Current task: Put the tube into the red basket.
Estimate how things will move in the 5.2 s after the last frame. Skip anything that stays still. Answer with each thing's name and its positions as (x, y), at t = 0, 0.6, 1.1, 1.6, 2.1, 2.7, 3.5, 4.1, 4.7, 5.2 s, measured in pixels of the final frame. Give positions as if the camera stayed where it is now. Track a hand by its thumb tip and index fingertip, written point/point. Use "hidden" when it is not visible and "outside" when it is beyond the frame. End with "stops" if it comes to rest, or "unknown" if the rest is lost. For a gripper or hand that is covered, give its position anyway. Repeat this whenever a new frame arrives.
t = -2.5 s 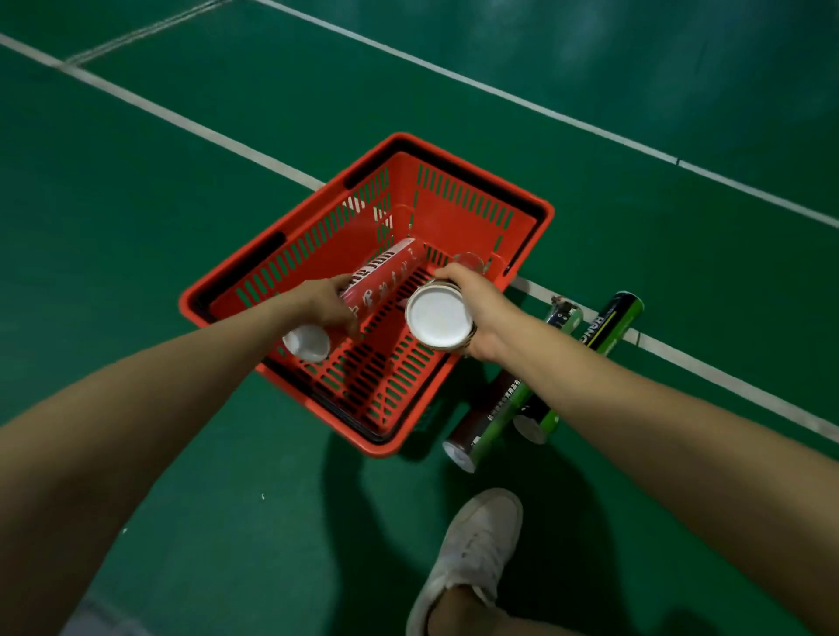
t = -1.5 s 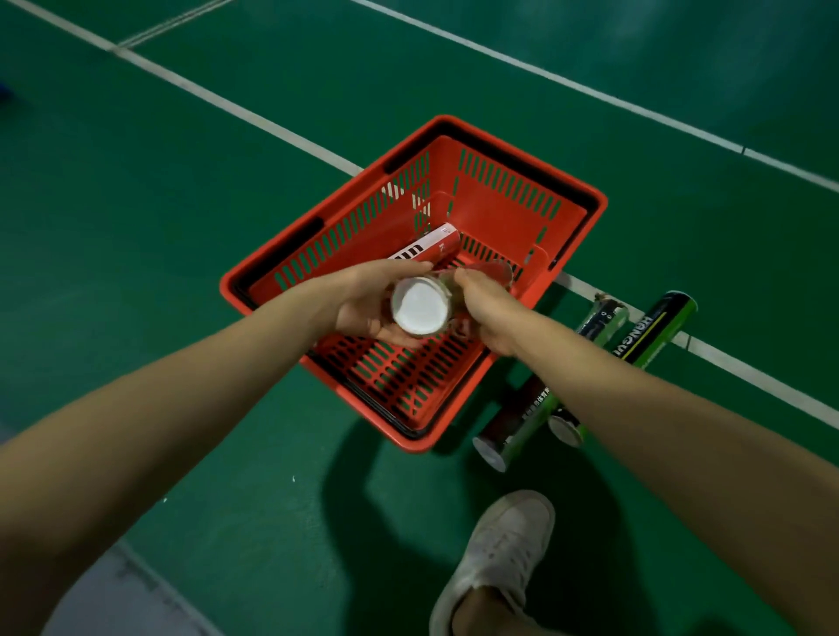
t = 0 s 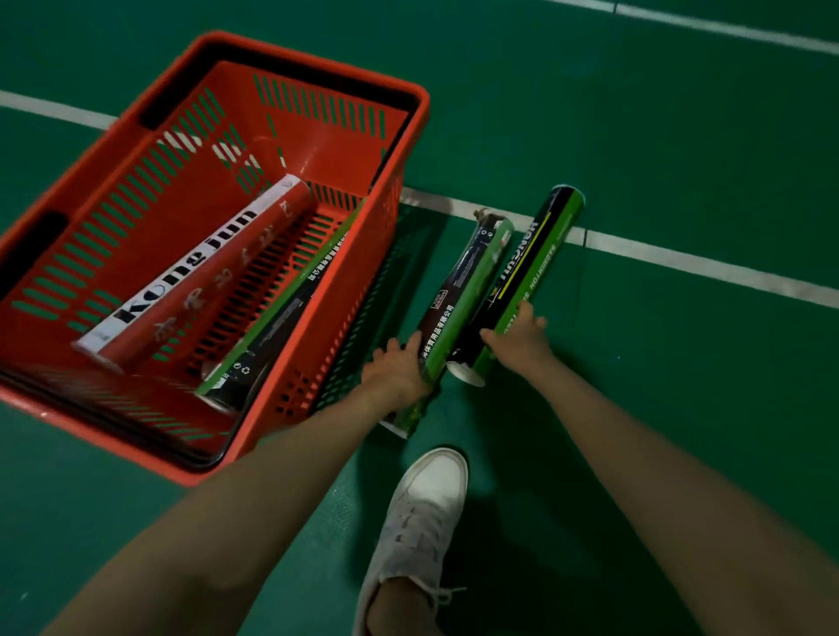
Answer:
green and dark brown tube: (450, 319) (453, 306) (388, 187) (155, 255) (197, 271) (248, 294) stops
black Hangyu tube: (519, 279) (527, 274) (501, 148) (227, 152) (218, 225) (217, 226) (520, 225) (501, 277) (466, 283) (484, 297)
translucent plastic cap: (569, 190) (570, 186) (557, 194) (544, 201) (544, 201) (544, 201) (544, 201) (544, 201) (543, 222) (586, 212)
off-white round cap: (465, 374) (483, 361) (484, 296) (317, 293) (296, 331) (299, 335) (459, 386) hidden hidden hidden
left hand: (434, 385)/(416, 328) (451, 366)/(414, 304) (405, 286)/(353, 209) (152, 315)/(144, 263) (202, 314)/(179, 245) (184, 210)/(240, 244) (519, 268)/(497, 231) (524, 291)/(498, 251) (488, 292)/(461, 258) (499, 321)/(479, 266)
right hand: (480, 330)/(517, 303) (488, 305)/(539, 290) (474, 192)/(534, 148) (260, 192)/(290, 144) (230, 244)/(296, 191) (223, 251)/(296, 195) (549, 198)/(532, 205) (545, 202)/(589, 203) (546, 238)/(548, 228) (580, 205)/(579, 204)

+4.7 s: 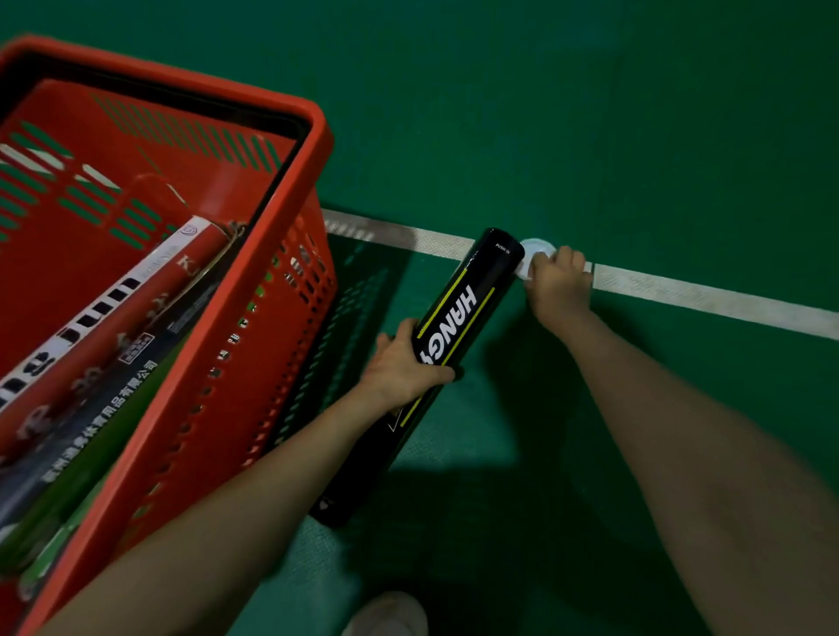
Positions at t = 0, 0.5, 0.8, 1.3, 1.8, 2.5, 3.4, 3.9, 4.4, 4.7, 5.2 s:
black Hangyu tube: (422, 367) (436, 403) (419, 438) (414, 482) (388, 502) (339, 565) (326, 554) (321, 535) (334, 527) (343, 539) (362, 540)
translucent plastic cap: (535, 257) (585, 271) (577, 287) (594, 338) (534, 386) (510, 452) (474, 446) (456, 443) (443, 450) (450, 458) (481, 496)
white feather shuttlecocks: hidden hidden hidden hidden hidden hidden hidden hidden hidden outside (235, 602)
left hand: (454, 373)/(422, 319) (463, 432)/(438, 346) (449, 488)/(433, 367) (445, 542)/(432, 411) (451, 527)/(432, 413) (464, 553)/(452, 430) (461, 530)/(420, 405) (269, 610)/(275, 545) outside outside outside
right hand: (539, 279)/(542, 265) (578, 259)/(573, 263) (568, 267)/(562, 279) (559, 322)/(553, 305) (539, 360)/(498, 354) (448, 394)/(426, 406) (460, 394)/(461, 416) (358, 513)/(364, 468) (302, 572)/(260, 523) (314, 591)/(269, 530) (357, 596)/(316, 517)

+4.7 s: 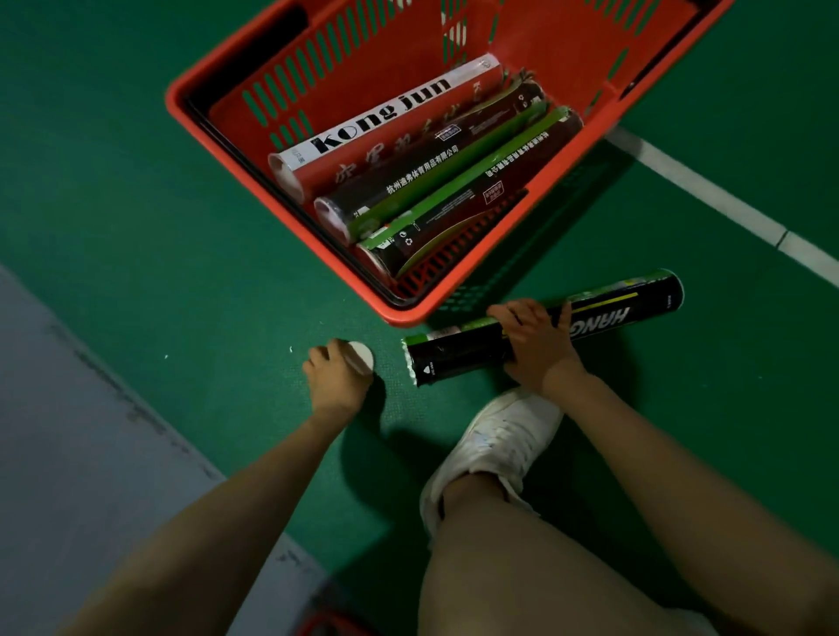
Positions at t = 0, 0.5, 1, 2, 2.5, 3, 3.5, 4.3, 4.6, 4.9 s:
black Hangyu tube: (544, 327) (593, 315) (633, 318) (651, 309) (660, 312) (700, 269) (807, 301) (783, 280) (773, 274) (776, 262)
translucent plastic cap: (678, 288) (727, 300) (760, 301) (782, 310) (778, 301) hidden hidden hidden hidden hidden
off-white round cap: (358, 357) (447, 343) (503, 333) (553, 320) (477, 318) (655, 211) outside hidden hidden hidden
white feather shuttlecocks: (408, 362) (474, 325) (529, 330) (530, 285) (552, 318) (707, 209) outside outside outside outside
left hand: (370, 374)/(339, 345) (448, 347)/(459, 323) (499, 336)/(501, 320) (557, 287)/(530, 253) (509, 315)/(515, 291) (702, 211)/(698, 204) outside outside outside outside
right hand: (505, 353)/(486, 302) (567, 352)/(564, 289) (603, 354)/(607, 290) (606, 340)/(626, 279) (618, 349)/(644, 284) (664, 307)/(717, 229) outside outside outside/(833, 178) outside/(827, 151)

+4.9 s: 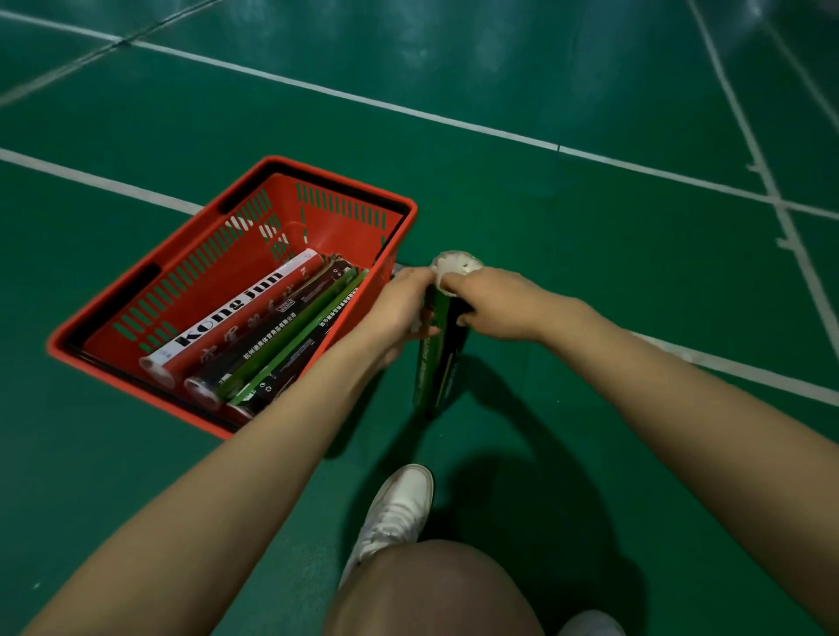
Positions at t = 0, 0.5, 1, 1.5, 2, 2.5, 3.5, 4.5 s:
black Hangyu tube: (443, 338) (443, 343) (447, 349) (448, 349) (448, 350) (449, 351) (453, 349) (451, 356)
off-white round cap: hidden (455, 251) (471, 282) (475, 280) (463, 294) (460, 304) stops
left hand: (441, 271)/(446, 278) (480, 257)/(464, 218) (488, 290)/(488, 260) (496, 296)/(484, 230) (493, 319)/(453, 246) (444, 271)/(456, 284) (462, 283)/(463, 283) (469, 316)/(464, 286)
right hand: (459, 313)/(441, 284) (444, 329)/(465, 273) (455, 334)/(486, 261) (465, 326)/(483, 259) (451, 244)/(463, 262) (450, 257)/(439, 274) (460, 249)/(448, 272) (461, 252)/(445, 270)

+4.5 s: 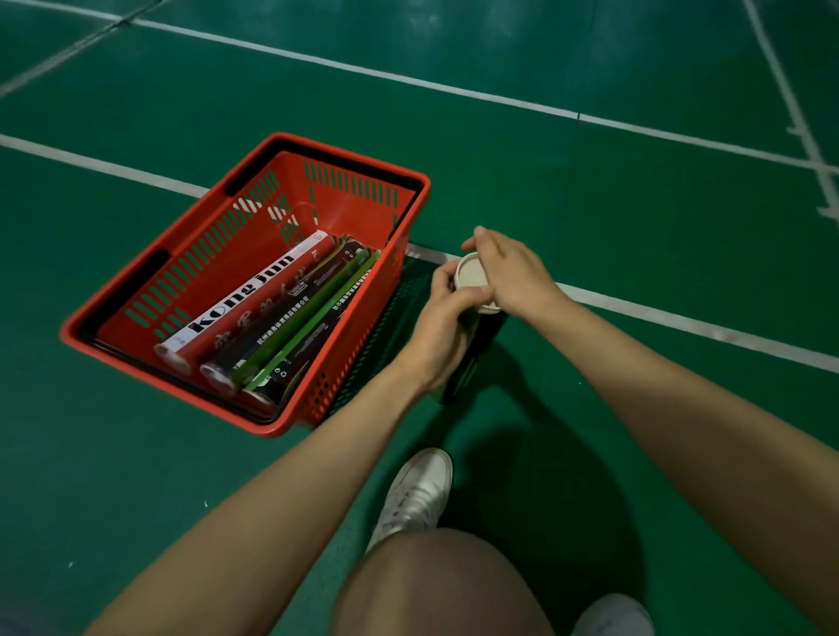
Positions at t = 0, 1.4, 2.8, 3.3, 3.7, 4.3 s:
black Hangyu tube: (469, 338) (478, 326) (450, 329) (383, 338) (410, 247) (301, 261)
translucent plastic cap: hidden hidden hidden hidden (551, 180) (358, 160)
off-white round cap: (477, 282) (488, 279) (453, 273) (345, 311) (265, 310) hidden
left hand: (489, 295)/(483, 263) (483, 271)/(486, 262) (430, 272)/(447, 239) (369, 331)/(334, 264) (309, 284)/(268, 272) (261, 337)/(244, 314)
right hand: (480, 226)/(462, 246) (465, 233)/(453, 233) (454, 234)/(434, 246) (375, 382)/(378, 320) (405, 296)/(365, 230) (303, 286)/(255, 256)

